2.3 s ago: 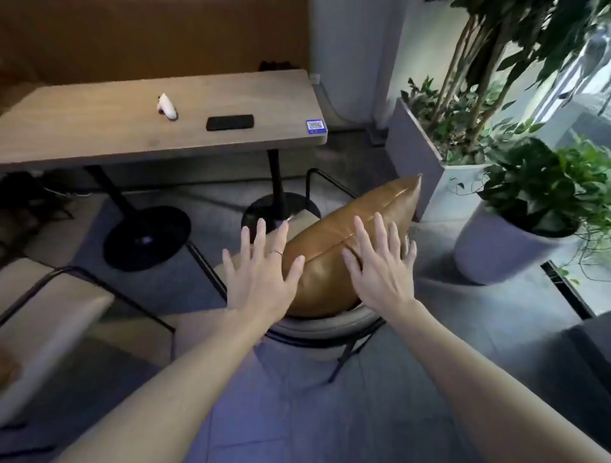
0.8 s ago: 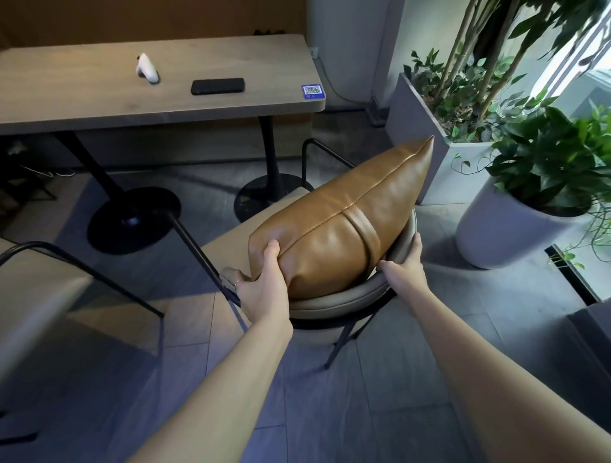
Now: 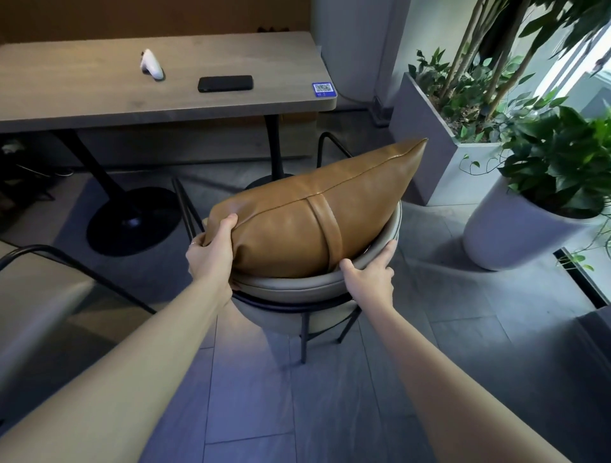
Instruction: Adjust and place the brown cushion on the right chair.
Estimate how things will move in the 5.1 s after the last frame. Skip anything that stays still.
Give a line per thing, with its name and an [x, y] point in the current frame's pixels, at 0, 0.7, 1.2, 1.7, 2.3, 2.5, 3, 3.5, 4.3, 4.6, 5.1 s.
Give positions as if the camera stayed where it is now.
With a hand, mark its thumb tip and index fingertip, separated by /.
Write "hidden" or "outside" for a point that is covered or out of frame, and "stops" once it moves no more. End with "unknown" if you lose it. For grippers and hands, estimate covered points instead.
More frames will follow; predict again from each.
brown leather cushion: [315, 215] [300, 205] [294, 203] [272, 182] [255, 167] [255, 168] [252, 166] [244, 164] [248, 165] [266, 164] [266, 164]
grey chair with black metal frame: [296, 282] [292, 271] [291, 271] [278, 252] [268, 239] [270, 239] [265, 234] [256, 238] [258, 235] [281, 224] [281, 224]
left hand: [236, 208]/[213, 230] [259, 214]/[223, 243] [257, 209]/[233, 240] [232, 182]/[209, 209] [215, 163]/[195, 182] [224, 179]/[200, 198] [302, 220]/[286, 208] [297, 209]/[286, 209] [300, 211]/[283, 205] [280, 198]/[263, 187] unknown
right hand: [349, 260]/[398, 241] [349, 242]/[379, 235] [339, 241]/[381, 226] [308, 218]/[355, 213] [286, 205]/[327, 206] [282, 203]/[328, 203] [314, 202]/[348, 194] [313, 193]/[346, 187] [323, 222]/[336, 206] [315, 202]/[321, 194] unknown

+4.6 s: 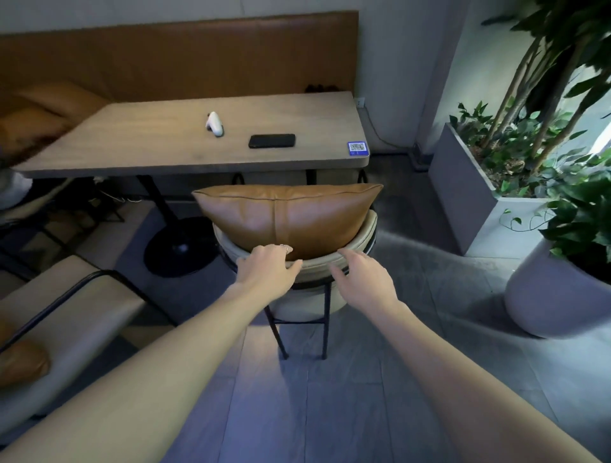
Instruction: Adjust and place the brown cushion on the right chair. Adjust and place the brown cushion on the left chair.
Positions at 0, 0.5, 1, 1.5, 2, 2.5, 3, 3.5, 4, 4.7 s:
brown leather cushion: [19, 355] [19, 355] [19, 355] [19, 355] [19, 355] [19, 355] outside [7, 315] [61, 286] [106, 268]
grey chair with black metal frame: [57, 334] [57, 334] [57, 334] [57, 334] [57, 334] [57, 334] [103, 350] [116, 323] [135, 310] [154, 303]
left hand: [301, 257]/[290, 244] outside unknown
right hand: [332, 263]/[340, 253] outside unknown

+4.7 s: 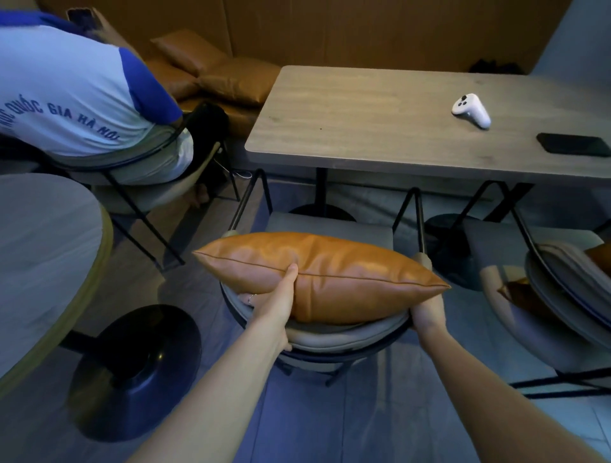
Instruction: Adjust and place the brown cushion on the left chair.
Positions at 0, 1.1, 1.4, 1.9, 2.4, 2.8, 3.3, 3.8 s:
brown leather cushion: [320, 277] [349, 273] [348, 275] [344, 279] [347, 264] stops
grey chair with black metal frame: [325, 310] [333, 307] [330, 308] [328, 311] [332, 299] stops
left hand: [295, 260]/[243, 298] [256, 256]/[245, 267] [252, 265]/[241, 274] [243, 270]/[232, 281] [255, 255]/[242, 266] [258, 257]/[247, 268] [254, 261]/[246, 271] [255, 261]/[246, 271]
right hand: [411, 274]/[409, 275] [335, 314]/[380, 329] [326, 322]/[378, 327] [304, 329]/[343, 338] [309, 308]/[345, 316] [315, 309]/[357, 318] stops

